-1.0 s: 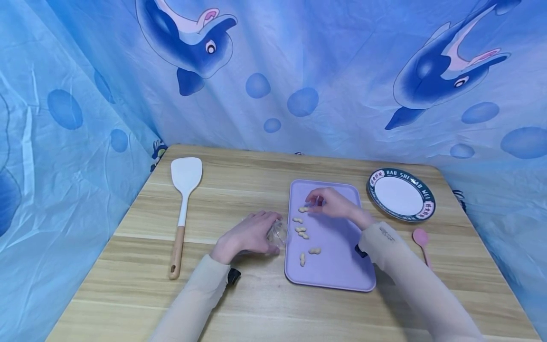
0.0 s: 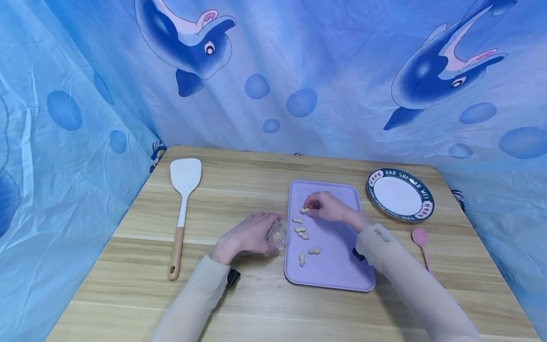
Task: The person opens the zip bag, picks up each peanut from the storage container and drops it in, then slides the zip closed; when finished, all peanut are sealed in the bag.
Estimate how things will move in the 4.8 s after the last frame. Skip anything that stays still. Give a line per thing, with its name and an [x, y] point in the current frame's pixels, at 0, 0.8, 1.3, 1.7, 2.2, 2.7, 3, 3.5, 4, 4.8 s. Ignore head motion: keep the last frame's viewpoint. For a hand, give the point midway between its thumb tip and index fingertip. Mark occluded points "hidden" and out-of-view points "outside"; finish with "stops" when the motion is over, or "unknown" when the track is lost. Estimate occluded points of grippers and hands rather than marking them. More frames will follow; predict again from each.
peanut in shell: [304, 210] [295, 223] [286, 235] [283, 239] hidden hidden hidden hidden hidden hidden
right hand: [302, 213] [291, 226] [282, 238] [280, 241] [281, 238] [292, 225] [298, 219] stops

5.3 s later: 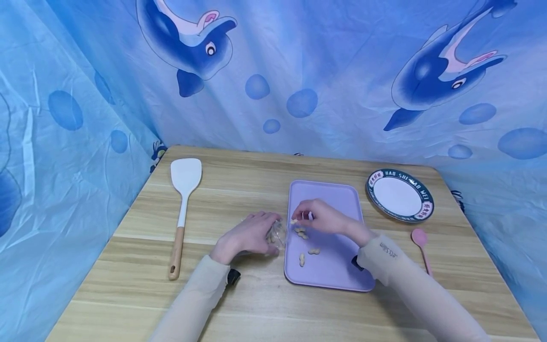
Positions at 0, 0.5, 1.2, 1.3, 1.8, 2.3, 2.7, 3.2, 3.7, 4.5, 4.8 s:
peanut in shell: [295, 221] [285, 235] hidden hidden hidden hidden hidden hidden hidden hidden hidden
peanut in shell: [314, 251] [314, 251] [314, 251] [314, 251] [314, 251] [314, 251] [314, 251] [313, 251] [311, 248] [293, 229] [288, 231]
right hand: [290, 225] [282, 238] [282, 239] [284, 238] [298, 230] [311, 244] [311, 254] [310, 256] [307, 252] [288, 232] [284, 234]

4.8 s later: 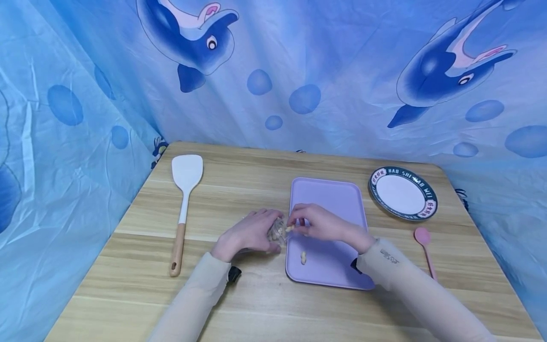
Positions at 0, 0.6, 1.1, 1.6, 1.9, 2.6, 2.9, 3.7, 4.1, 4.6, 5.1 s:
peanut in shell: [303, 257] [303, 257] [303, 257] [303, 257] [303, 257] [303, 257] [303, 256] [304, 246] [298, 232] [290, 229] [283, 232]
right hand: [286, 232] [281, 236] [281, 236] [288, 234] [295, 243] [298, 263] [297, 262] [298, 252] [293, 238] [284, 234] [280, 233]

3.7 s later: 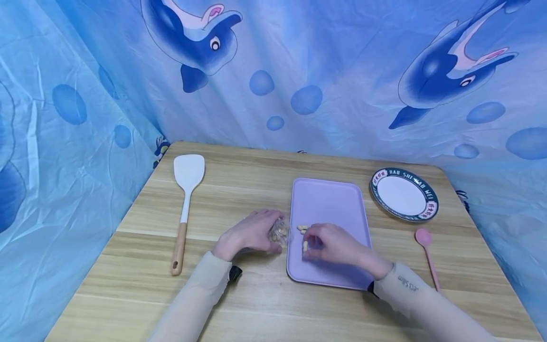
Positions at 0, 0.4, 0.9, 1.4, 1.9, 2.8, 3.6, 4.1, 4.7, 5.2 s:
peanut in shell: [305, 246] [299, 232] [292, 229] [284, 232] hidden hidden hidden hidden hidden hidden
peanut in shell: [305, 233] [305, 233] [305, 233] [305, 233] [305, 233] [305, 233] [305, 233] [306, 233] [303, 228] [288, 229]
right hand: [299, 252] [294, 238] [286, 233] [282, 233] [288, 229] [305, 237] [305, 240] [306, 240] [303, 234] [287, 234]

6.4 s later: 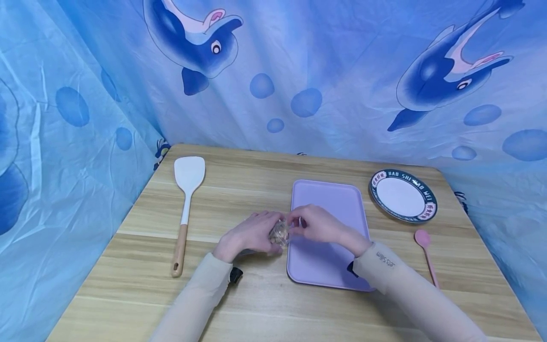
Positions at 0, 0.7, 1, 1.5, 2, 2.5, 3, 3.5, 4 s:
peanut in shell: [302, 229] [302, 229] [302, 229] [302, 229] [303, 229] [301, 226] [291, 226] [284, 228] [283, 232]
right hand: [285, 232] [300, 226] [299, 231] [299, 233] [300, 233] [298, 230] [288, 229] [281, 232] [282, 231]

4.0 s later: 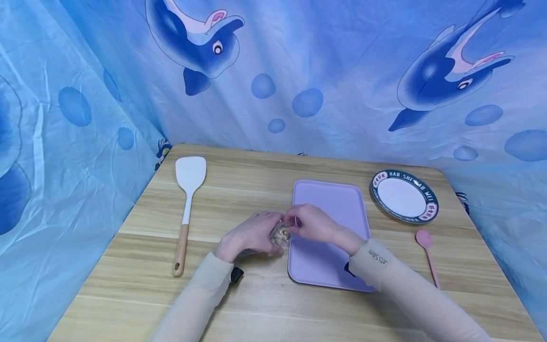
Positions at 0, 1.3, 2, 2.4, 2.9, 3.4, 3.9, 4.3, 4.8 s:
left hand: [280, 239] [280, 237] [282, 234] [283, 231] [284, 229] [279, 227] [277, 220] [274, 218] [268, 213]
right hand: [282, 231] [290, 233] [283, 242] [282, 243] [286, 239] [288, 234] [290, 225] [289, 217] [294, 211]

